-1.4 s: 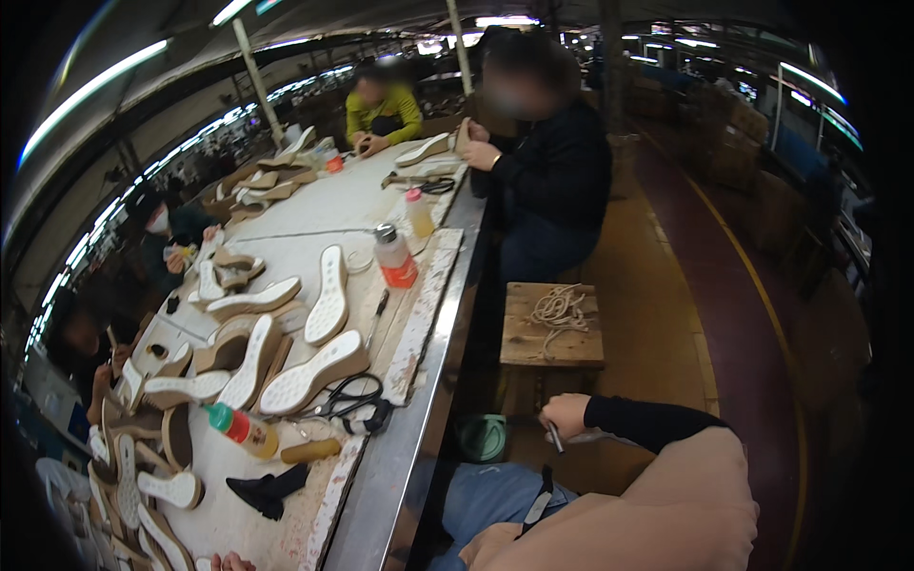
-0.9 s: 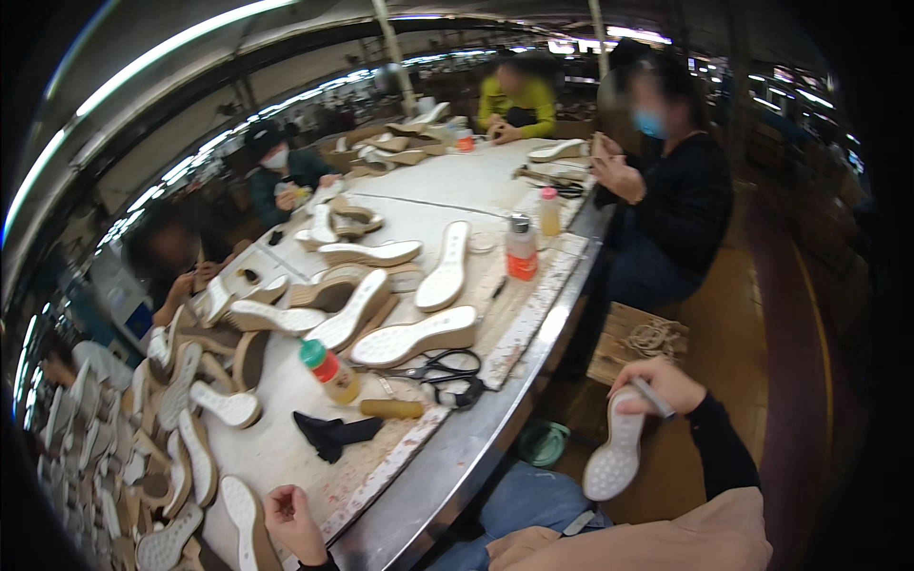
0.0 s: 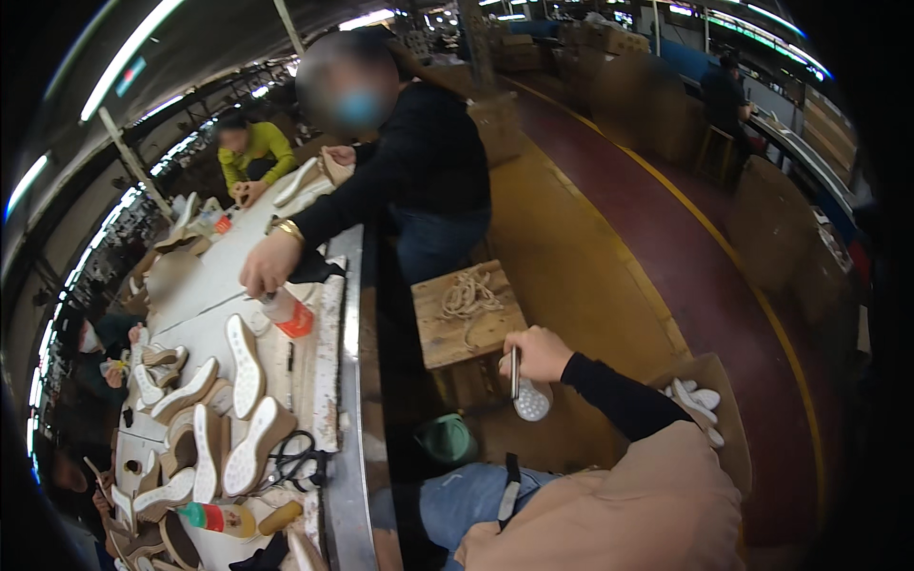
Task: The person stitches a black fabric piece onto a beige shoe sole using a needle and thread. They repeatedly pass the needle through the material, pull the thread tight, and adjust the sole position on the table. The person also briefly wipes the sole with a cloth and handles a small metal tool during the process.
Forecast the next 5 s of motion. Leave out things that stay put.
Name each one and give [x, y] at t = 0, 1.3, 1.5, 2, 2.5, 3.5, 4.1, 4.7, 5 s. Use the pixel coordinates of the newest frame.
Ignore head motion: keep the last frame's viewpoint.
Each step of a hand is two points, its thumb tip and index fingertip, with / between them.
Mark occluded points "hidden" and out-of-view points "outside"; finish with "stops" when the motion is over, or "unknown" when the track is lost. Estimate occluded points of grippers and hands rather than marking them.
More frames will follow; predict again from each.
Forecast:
wedge sole with white top: [531, 395] [627, 387] [681, 407] [682, 401] [682, 401] hidden hidden hidden hidden
metal-handled needle tool: [514, 373] [647, 342] [619, 381] [559, 447] [474, 431] [452, 465] outside outside outside
left hand: outside [458, 517]/[432, 471] [457, 524]/[434, 488] [458, 512]/[439, 496] [442, 509]/[432, 497] [458, 538]/[439, 534] outside outside outside
right hand: [505, 371]/[513, 355] [631, 352]/[640, 339] [666, 385]/[675, 365] [551, 445]/[557, 456] [470, 432]/[481, 439] [448, 480]/[461, 469] outside outside outside

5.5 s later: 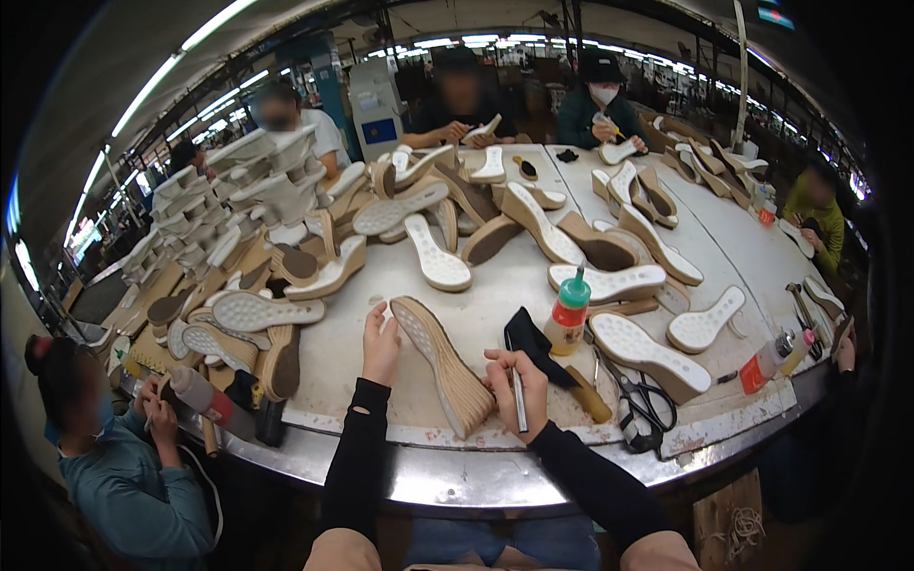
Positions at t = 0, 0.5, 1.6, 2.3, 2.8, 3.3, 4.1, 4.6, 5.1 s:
metal-handled needle tool: [518, 397] [530, 394] [548, 358] [550, 348] [545, 351] [551, 366] [545, 354] [554, 358] [545, 369]
jute-wrapped wedge sole with white top: [443, 368] [458, 370] [467, 370] [463, 371] [467, 369] [467, 371] [466, 371] [458, 379] [459, 382]
left hand: [391, 317]/[385, 303] [452, 367]/[446, 346] [468, 388]/[480, 373] [465, 388]/[469, 369] [475, 391]/[469, 360] [472, 391]/[471, 360] [483, 389]/[472, 365] [461, 374]/[467, 348] [457, 391]/[475, 360]
right hand: [492, 365]/[495, 366] [498, 364]/[495, 363] [494, 378]/[504, 365] [498, 370]/[517, 353] [497, 372]/[515, 358] [497, 381]/[513, 367] [495, 372]/[511, 361] [499, 375]/[515, 357] [490, 386]/[508, 368]

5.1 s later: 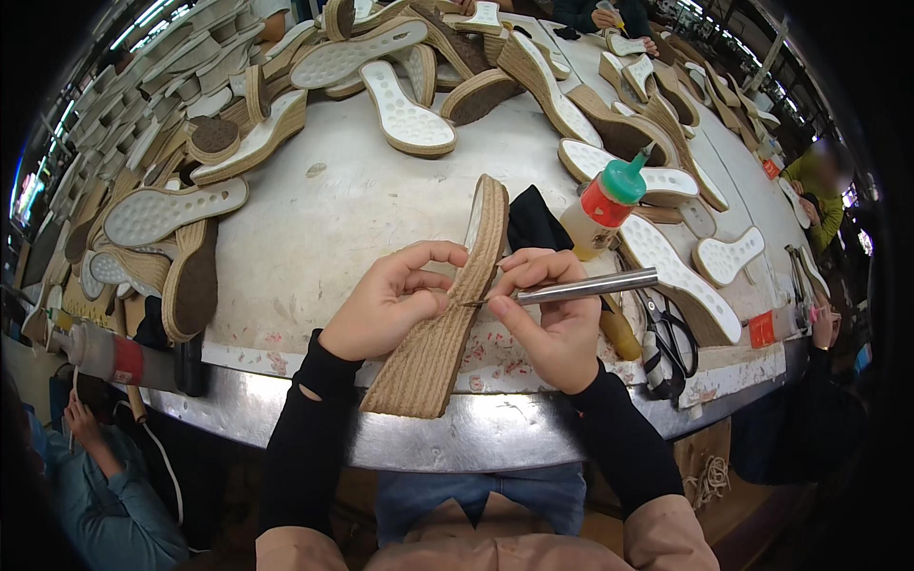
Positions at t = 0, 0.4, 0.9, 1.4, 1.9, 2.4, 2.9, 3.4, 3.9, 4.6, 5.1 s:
metal-handled needle tool: [581, 288] [578, 296] [569, 279] [568, 259] [566, 289] [562, 272] [558, 267] [567, 295] [585, 318] [546, 294] [549, 288]
left hand: [440, 306]/[464, 259] [442, 307]/[464, 259] [439, 311]/[465, 268] [434, 312]/[461, 261] [439, 314]/[465, 267] [441, 313]/[465, 268] [439, 315]/[466, 266] [438, 316]/[463, 266] [419, 320]/[439, 283] [423, 328]/[442, 303] [425, 328]/[440, 305]
right hand: [494, 305]/[525, 281] [487, 311]/[518, 293] [478, 304]/[500, 285] [480, 300]/[496, 281] [472, 307]/[488, 295] [477, 306]/[500, 287] [471, 303]/[487, 284] [474, 312]/[491, 306] [489, 314]/[512, 311] [458, 327]/[484, 304] [457, 319]/[479, 298]

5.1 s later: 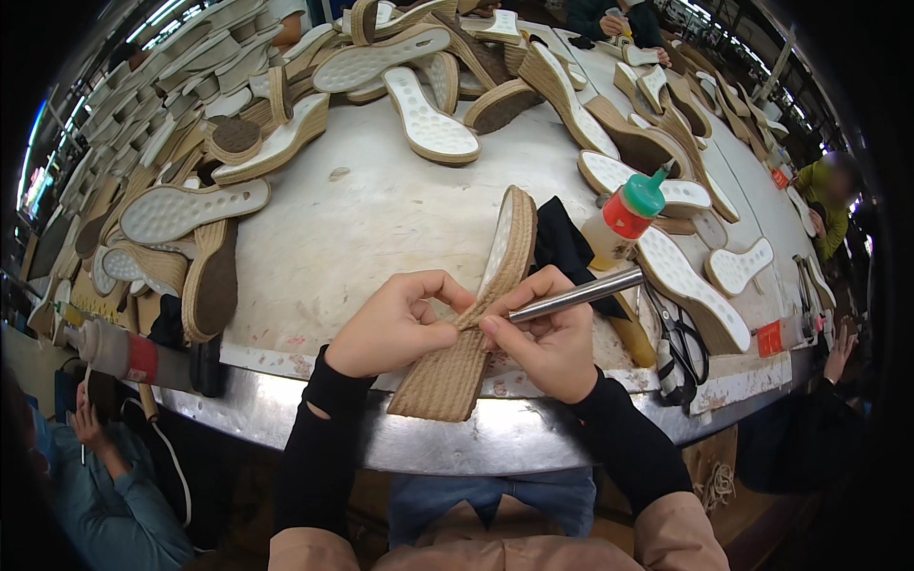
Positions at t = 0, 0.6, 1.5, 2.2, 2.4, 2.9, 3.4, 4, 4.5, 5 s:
metal-handled needle tool: [573, 297] [575, 344] [564, 383] [613, 329] [591, 302] [550, 304] [550, 316] [555, 318] [555, 314] [574, 304]
left hand: [451, 333]/[466, 311] [451, 331]/[462, 308] [449, 330]/[464, 309] [468, 320]/[470, 308] [434, 330]/[443, 309] [427, 353]/[451, 322] [429, 354]/[453, 322] [431, 353]/[450, 322] [436, 342]/[449, 322] [439, 344]/[447, 319]
right hand: [485, 325]/[506, 305] [487, 339]/[508, 334] [483, 348]/[506, 354] [527, 304]/[559, 279] [502, 327]/[537, 289] [471, 342]/[497, 312] [465, 350]/[497, 324] [472, 345]/[503, 323] [471, 340]/[501, 319] [491, 321]/[519, 306]

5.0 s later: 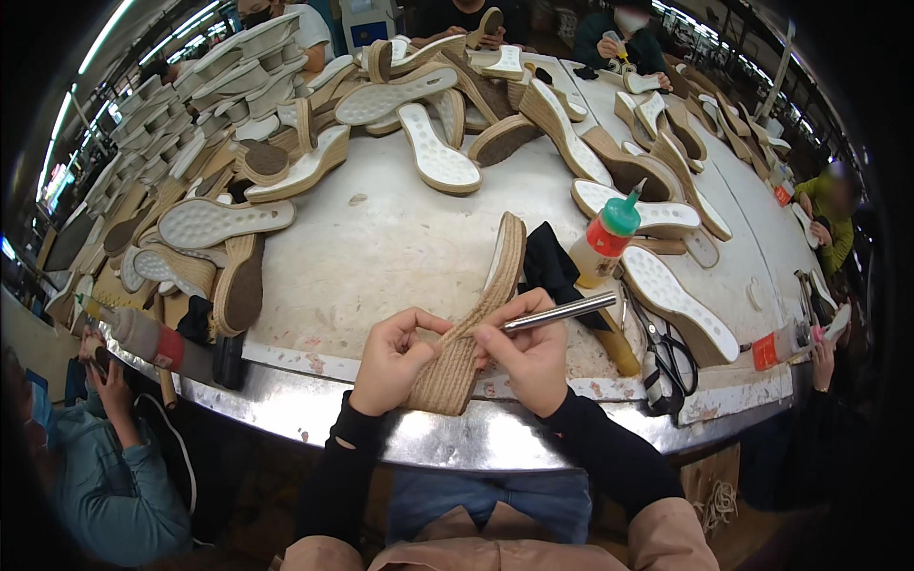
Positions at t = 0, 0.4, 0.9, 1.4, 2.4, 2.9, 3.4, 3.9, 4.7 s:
metal-handled needle tool: [556, 314] [586, 293] [574, 298] [529, 323] [614, 274] [608, 273] [617, 275] [591, 296] [591, 391]
jute-wrapped wedge sole with white top: [474, 321] [474, 320] [471, 324] [470, 321] [471, 323] [464, 323] [418, 337] [436, 339] [424, 332]
left hand: [438, 349]/[446, 328] [443, 343]/[449, 322] [396, 400]/[395, 370] [415, 384]/[417, 362] [473, 396]/[411, 317] [462, 411]/[384, 348] [482, 381]/[523, 286] [372, 253]/[333, 223] [495, 352]/[495, 331]
right hand: [481, 328]/[507, 316] [520, 293]/[539, 286] [500, 315]/[520, 294] [455, 355]/[470, 325] [553, 267]/[568, 262] [547, 272]/[561, 265] [556, 264]/[572, 261] [525, 283]/[540, 281] [519, 362]/[544, 363]

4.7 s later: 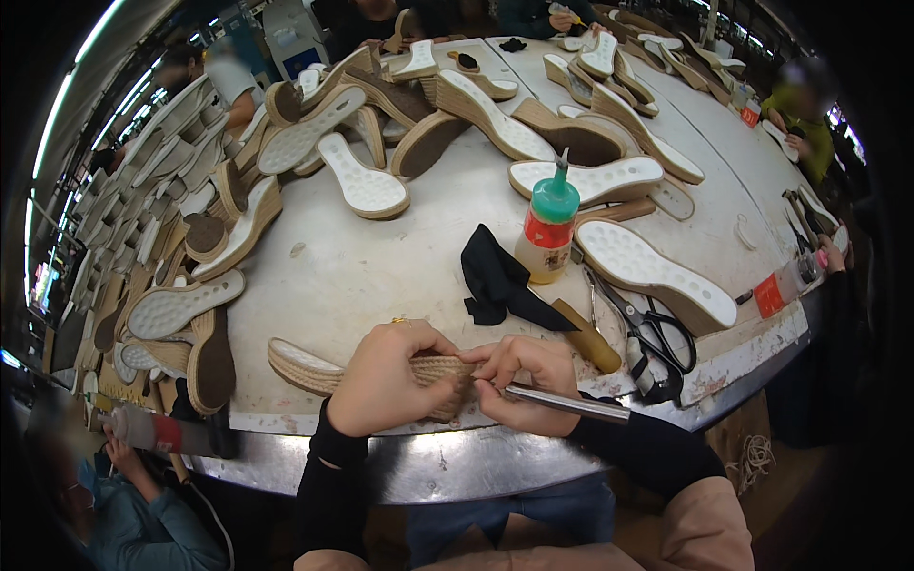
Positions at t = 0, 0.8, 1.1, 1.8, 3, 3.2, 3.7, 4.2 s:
metal-handled needle tool: [563, 403] [565, 383] [566, 376] [551, 304] [550, 328] [549, 310] [543, 312] [543, 315]
right hand: [477, 387]/[503, 385] [477, 375]/[501, 373] [477, 376]/[505, 372] [477, 352]/[495, 331] [472, 366]/[491, 348] [475, 355]/[492, 338] stops

